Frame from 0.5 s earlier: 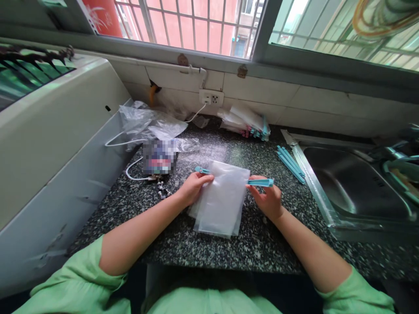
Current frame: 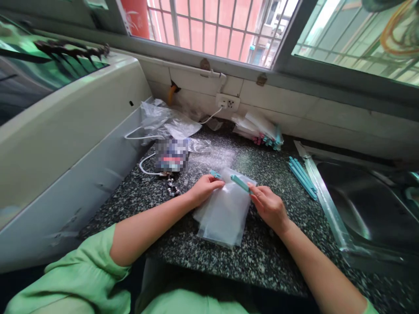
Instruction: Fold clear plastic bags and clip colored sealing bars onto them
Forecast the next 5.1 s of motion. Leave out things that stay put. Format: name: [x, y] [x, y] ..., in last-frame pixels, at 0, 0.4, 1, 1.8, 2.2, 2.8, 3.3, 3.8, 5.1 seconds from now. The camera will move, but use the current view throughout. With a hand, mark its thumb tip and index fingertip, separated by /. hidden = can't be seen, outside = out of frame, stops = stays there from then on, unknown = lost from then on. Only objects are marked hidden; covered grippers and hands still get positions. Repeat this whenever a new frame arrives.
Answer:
small folded clear plastic bag: [226, 209] [226, 210] [228, 212] [229, 217] [230, 208] [234, 193] [231, 197] [253, 147] [274, 133]
blue sealing bar: [237, 182] [231, 182] [235, 187] [238, 192] [241, 186] [242, 176] [239, 184] [268, 138] [273, 144]
left hand: [227, 184]/[223, 187] [227, 186]/[225, 187] [229, 182]/[224, 187] [230, 186]/[224, 189] [233, 191]/[227, 192] [232, 185]/[228, 189] [230, 186]/[229, 186] [248, 152]/[234, 139] [248, 154]/[254, 148]
right hand: [253, 195]/[245, 183] [252, 195]/[241, 185] [249, 195]/[256, 179] [248, 197]/[248, 200] [252, 194]/[253, 199] [252, 194]/[253, 190] [253, 192]/[253, 185] [274, 150]/[271, 150] [245, 150]/[244, 151]

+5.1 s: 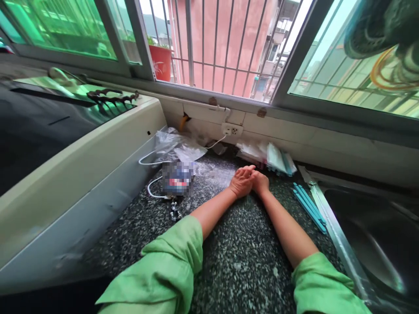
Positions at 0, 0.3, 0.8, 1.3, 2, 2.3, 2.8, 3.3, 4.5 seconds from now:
large clear plastic bag: [182, 147] [182, 147] [183, 147] [179, 140] [209, 136] [245, 196] [246, 227] [243, 238] [255, 258]
left hand: [251, 179]/[257, 173] [219, 159]/[221, 153] [165, 140]/[163, 140] [166, 113]/[169, 115] [162, 130]/[165, 132] [192, 208]/[196, 206] [190, 248]/[191, 251] [191, 285]/[197, 291] [220, 262]/[232, 258]
right hand: [248, 174]/[247, 175] [227, 165]/[226, 167] [206, 151]/[206, 153] [213, 144]/[215, 139] [270, 153]/[267, 154] [305, 231]/[297, 226] [307, 241]/[296, 234] [278, 214]/[271, 209] [272, 262]/[264, 259]

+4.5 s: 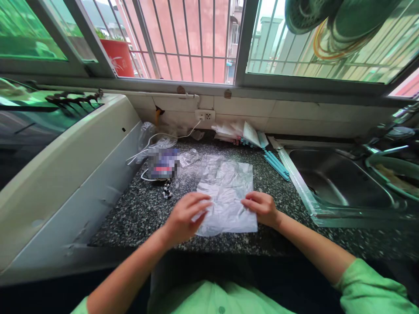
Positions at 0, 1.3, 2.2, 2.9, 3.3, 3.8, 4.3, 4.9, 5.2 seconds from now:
large clear plastic bag: [227, 197] [234, 195] [224, 196] [218, 192] [218, 193] [220, 195] [219, 185] [219, 189] [218, 191]
left hand: [204, 208]/[212, 203] [207, 194]/[212, 179] [199, 178]/[193, 168] [204, 178]/[198, 169] [203, 179]/[197, 171] [203, 181]/[200, 183] [203, 166]/[201, 167] [200, 205]/[200, 202] [199, 203]/[197, 208]
right hand: [245, 204]/[241, 204] [257, 183]/[254, 185] [252, 179]/[247, 177] [249, 172]/[247, 179] [238, 181]/[239, 184] [244, 176]/[245, 177] [245, 164]/[245, 160] [249, 205]/[246, 206] [249, 201]/[245, 199]

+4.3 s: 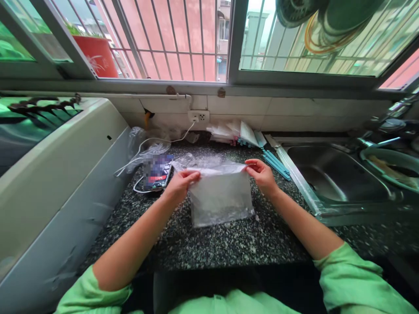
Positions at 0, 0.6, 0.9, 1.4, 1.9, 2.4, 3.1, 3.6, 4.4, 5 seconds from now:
large clear plastic bag: [221, 193] [221, 196] [219, 198] [220, 197] [220, 194] [226, 193] [221, 188] [226, 194] [227, 221] [218, 219]
left hand: [202, 174]/[199, 175] [201, 216]/[201, 212] [201, 214]/[198, 219] [228, 226]/[231, 216] [218, 210]/[218, 213] [206, 211]/[209, 198] [203, 188]/[203, 185] [218, 193]/[223, 188] [226, 202]/[225, 187] [217, 181]/[212, 185]
right hand: [246, 168]/[245, 163] [254, 211]/[251, 212] [253, 206]/[248, 203] [239, 184]/[239, 187] [247, 209]/[243, 197] [253, 202]/[250, 202] [248, 188]/[250, 194] [244, 189]/[248, 193] [239, 187]/[239, 188] [222, 186]/[226, 191]

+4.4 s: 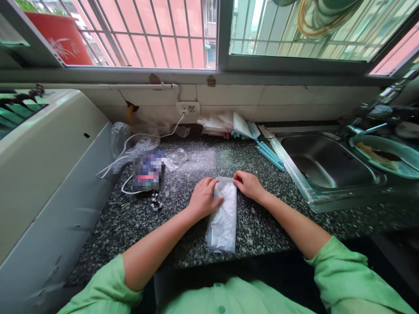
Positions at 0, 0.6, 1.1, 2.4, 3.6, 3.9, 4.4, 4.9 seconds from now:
large clear plastic bag: [223, 215] [214, 215] [212, 226] [212, 198] [212, 213] [209, 213] [209, 212] [204, 212]
blue sealing bar: hidden hidden hidden hidden [267, 155] [268, 155] [247, 156] [220, 172]
left hand: [221, 197]/[219, 182] [210, 177]/[206, 181] [215, 180]/[211, 185] [214, 181]/[212, 187] [215, 184]/[214, 185] [212, 185]/[212, 185] [211, 189]/[213, 186] [213, 179]/[210, 183]
right hand: [234, 181]/[234, 182] [217, 182]/[220, 186] [223, 186]/[223, 181] [216, 201]/[216, 201] [275, 161]/[279, 161] [275, 165]/[278, 165] [256, 164]/[257, 164] [234, 179]/[234, 178]

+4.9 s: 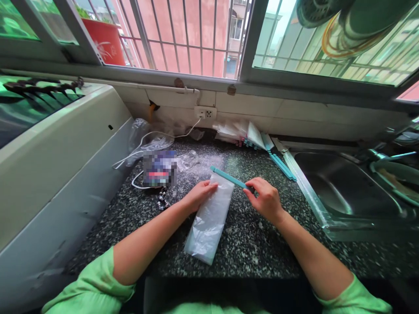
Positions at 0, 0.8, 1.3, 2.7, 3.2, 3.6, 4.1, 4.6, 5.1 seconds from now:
blue sealing bar: [231, 179] [221, 187] [224, 185] [226, 184] [226, 184] [227, 183] [227, 182] [229, 181] [233, 182]
left hand: [224, 186]/[220, 189] [225, 188]/[225, 190] [221, 192]/[221, 190] [211, 174]/[208, 185] [210, 174]/[206, 185] [210, 174]/[208, 185] [209, 173]/[207, 185] stops
right hand: [245, 188]/[245, 187] [238, 194]/[236, 191] [239, 192]/[237, 190] [242, 190]/[239, 188] [243, 189]/[239, 186] [244, 189]/[240, 186] [245, 189]/[241, 184] [249, 187]/[245, 182] [251, 186]/[249, 182]

